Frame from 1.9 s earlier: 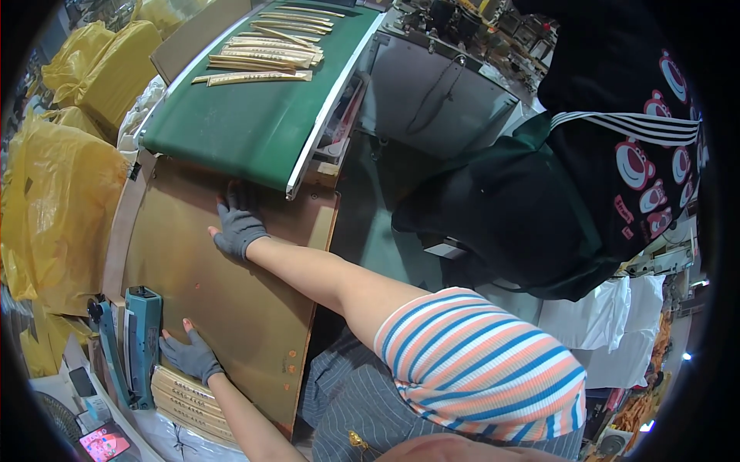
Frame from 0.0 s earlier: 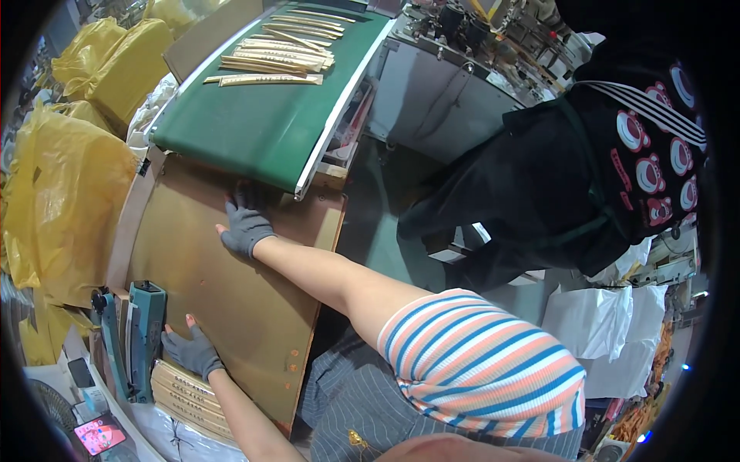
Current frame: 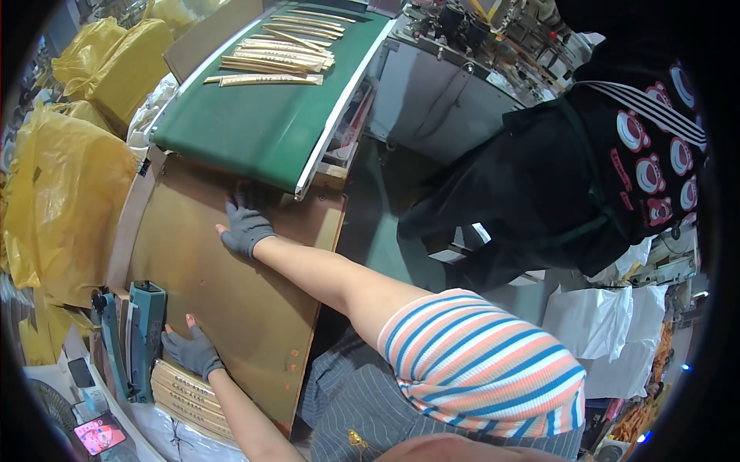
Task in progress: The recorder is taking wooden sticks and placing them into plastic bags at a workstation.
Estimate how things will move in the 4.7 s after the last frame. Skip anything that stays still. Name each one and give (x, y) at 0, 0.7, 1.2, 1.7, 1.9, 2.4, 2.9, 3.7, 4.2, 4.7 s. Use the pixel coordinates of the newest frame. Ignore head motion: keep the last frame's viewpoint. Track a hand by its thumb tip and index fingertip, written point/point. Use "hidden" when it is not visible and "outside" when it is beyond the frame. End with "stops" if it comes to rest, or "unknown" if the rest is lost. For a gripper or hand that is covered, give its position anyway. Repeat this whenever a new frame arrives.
left hand: (187, 319)/(164, 327) (185, 317)/(164, 326) (176, 307)/(158, 316) (192, 321)/(173, 328) (193, 325)/(173, 332) (197, 331)/(176, 336) (204, 342)/(182, 346) (194, 333)/(175, 338) (189, 318)/(168, 326) (168, 292)/(149, 298)
right hand: (218, 228)/(231, 194) (218, 228)/(229, 193) (265, 265)/(260, 230) (280, 278)/(274, 243) unknown

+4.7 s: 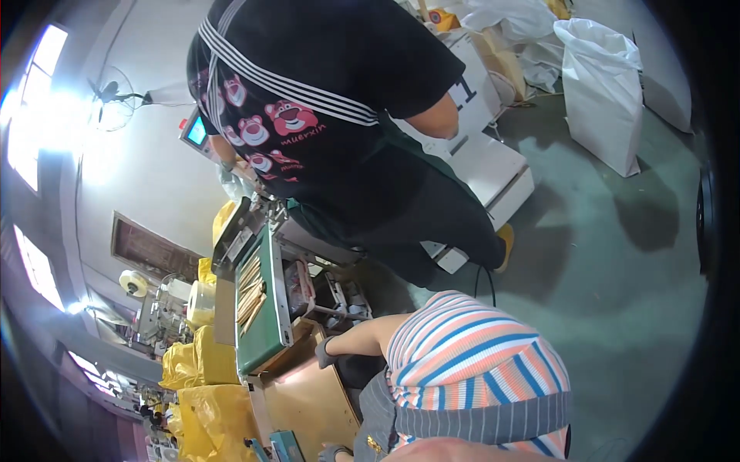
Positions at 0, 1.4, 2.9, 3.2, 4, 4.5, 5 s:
left hand: (299, 431)/(293, 441) (337, 434)/(330, 440) (322, 437)/(314, 447) stops
right hand: (324, 367)/(328, 357) (328, 392)/(326, 387) (330, 386)/(320, 375) stops

